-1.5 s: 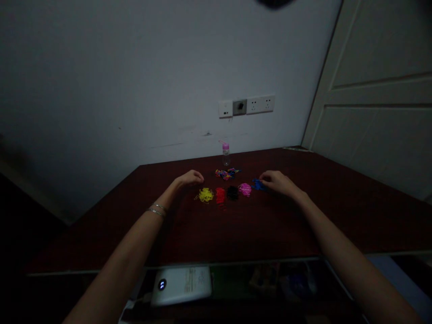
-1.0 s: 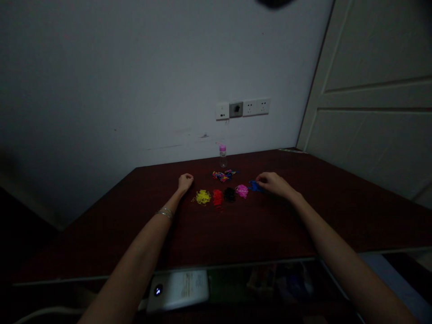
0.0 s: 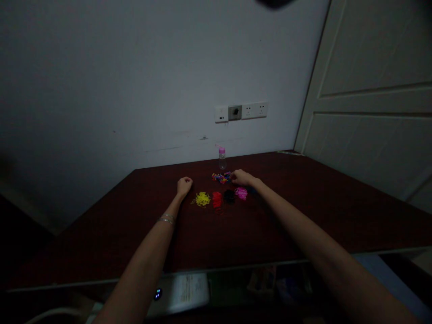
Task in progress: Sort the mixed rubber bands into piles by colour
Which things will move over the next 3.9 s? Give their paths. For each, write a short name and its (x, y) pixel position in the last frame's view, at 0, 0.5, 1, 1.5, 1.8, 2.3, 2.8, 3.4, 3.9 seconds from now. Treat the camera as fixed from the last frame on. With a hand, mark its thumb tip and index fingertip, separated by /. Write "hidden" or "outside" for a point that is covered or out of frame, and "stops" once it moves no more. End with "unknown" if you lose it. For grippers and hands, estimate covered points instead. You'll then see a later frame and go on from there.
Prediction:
blue rubber band: hidden hidden (228, 176) (253, 179) (257, 183) hidden hidden hidden hidden
left hand: (190, 182)/(192, 182) (191, 182)/(193, 182) (191, 182)/(192, 182) (191, 182)/(193, 183) (192, 183)/(193, 183) (190, 181)/(191, 181) (207, 181)/(208, 179) (213, 181)/(213, 181) (209, 181)/(210, 182)
right hand: (234, 182)/(230, 182) (230, 182)/(228, 182) (232, 179)/(231, 180) (255, 178)/(254, 179) (260, 181)/(259, 183) (262, 180)/(261, 182) stops

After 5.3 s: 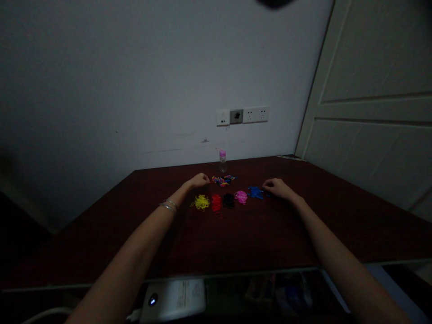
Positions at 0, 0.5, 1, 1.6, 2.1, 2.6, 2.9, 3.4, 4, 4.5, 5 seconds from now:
red rubber band: hidden hidden hidden hidden (225, 181) (228, 175) (232, 171) (221, 188) hidden hidden hidden
left hand: (208, 184)/(209, 186) (198, 183)/(200, 181) (195, 182)/(197, 182) (196, 183)/(198, 183) (196, 183)/(198, 183) (196, 183)/(198, 183) (196, 183)/(198, 183) (197, 183)/(198, 183) (199, 183)/(200, 183) (207, 183)/(208, 182) (209, 182)/(208, 182)
right hand: (264, 187)/(262, 188) (263, 186)/(260, 188) (244, 181)/(241, 181) (228, 185)/(226, 185) (227, 184)/(227, 184) (231, 175)/(230, 175) (234, 172)/(232, 172) (222, 187)/(221, 187) (226, 185)/(224, 185) (250, 176)/(249, 175) (251, 176)/(250, 175)

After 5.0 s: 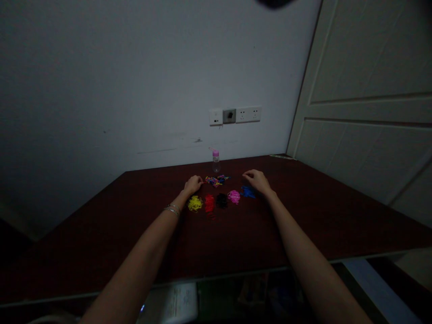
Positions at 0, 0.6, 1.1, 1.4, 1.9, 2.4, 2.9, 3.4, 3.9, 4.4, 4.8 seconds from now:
red rubber band: (204, 182) (201, 178) (203, 173) (205, 183) (209, 196) hidden hidden hidden hidden hidden hidden
left hand: (202, 183)/(202, 183) (197, 180)/(199, 180) (202, 174)/(202, 175) (203, 184)/(204, 186) (204, 196)/(207, 198) (205, 190)/(206, 191) (190, 184)/(192, 186) (189, 185)/(191, 187) (190, 185)/(192, 186) (208, 177)/(209, 177) (219, 182)/(220, 180)
right hand: (245, 175)/(243, 175) (243, 175)/(243, 176) (243, 175)/(242, 175) (243, 174)/(242, 175) (241, 177)/(241, 177) (236, 181)/(233, 180) (224, 184)/(221, 184) (222, 184)/(222, 185) (223, 180)/(223, 182) (229, 178)/(228, 178) (225, 182)/(224, 182)

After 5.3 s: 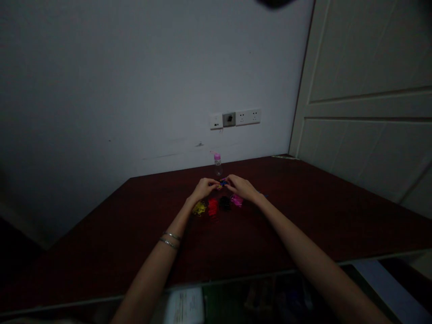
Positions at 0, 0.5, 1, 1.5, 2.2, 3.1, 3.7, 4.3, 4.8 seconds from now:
yellow rubber band: (221, 185) (200, 199) hidden hidden hidden hidden hidden hidden hidden
pink rubber band: hidden hidden hidden hidden hidden (222, 183) (235, 182) (238, 191) hidden
left hand: (218, 185)/(220, 186) (197, 196)/(198, 197) (192, 191)/(194, 190) (189, 187)/(191, 186) (191, 189)/(193, 189) stops
right hand: (227, 186)/(226, 183) (231, 185)/(230, 183) (233, 185)/(231, 184) (235, 186)/(233, 185) (225, 188)/(221, 185) (226, 189)/(221, 185) (238, 184)/(237, 184) (241, 192)/(240, 193) (252, 180)/(252, 180)

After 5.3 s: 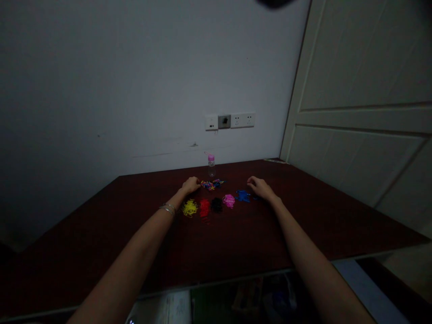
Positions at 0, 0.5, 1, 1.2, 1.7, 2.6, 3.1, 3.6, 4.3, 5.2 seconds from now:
red rubber band: hidden (203, 183) (201, 180) (200, 178) (202, 179) (206, 179) (208, 182) (205, 187) (205, 201) hidden
left hand: (200, 186)/(200, 185) (201, 184)/(202, 185) (198, 182)/(199, 182) (197, 179)/(198, 179) (199, 179)/(199, 179) (205, 181)/(205, 182) (205, 183)/(207, 185) (203, 188)/(204, 189) (200, 201)/(205, 203) (185, 183)/(186, 188)
right hand: (249, 184)/(248, 184) (249, 185)/(248, 184) (249, 184)/(248, 184) (249, 185)/(248, 184) (249, 186)/(247, 185) (218, 182)/(219, 181) (212, 183)/(213, 183) (219, 183)/(219, 182) (223, 184)/(222, 183) (218, 189)/(217, 189)

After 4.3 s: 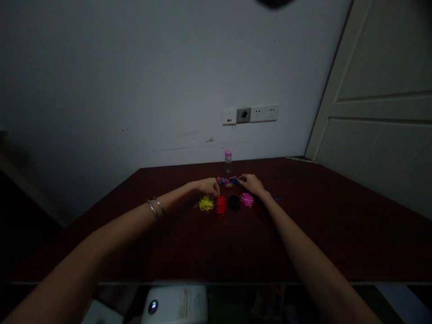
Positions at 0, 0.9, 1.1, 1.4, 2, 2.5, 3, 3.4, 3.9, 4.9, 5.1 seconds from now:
yellow rubber band: hidden hidden hidden (236, 181) (232, 175) (237, 173) (211, 195) (205, 198) hidden hidden hidden
left hand: (215, 196)/(220, 199) (200, 178)/(200, 183) (200, 177)/(200, 183) (200, 178)/(201, 183) (200, 178)/(201, 183) (201, 178)/(201, 183) (201, 178)/(200, 184) (201, 178)/(200, 184) (201, 179)/(200, 184) (214, 186)/(214, 184) unknown
right hand: (239, 181)/(238, 180) (234, 186)/(232, 185) (234, 185)/(234, 186) (235, 184)/(235, 185) (232, 178)/(234, 180) (241, 174)/(243, 175) (213, 197)/(213, 199) (209, 198)/(206, 199) (230, 187)/(230, 188) (258, 184)/(258, 184) (258, 184)/(258, 184)

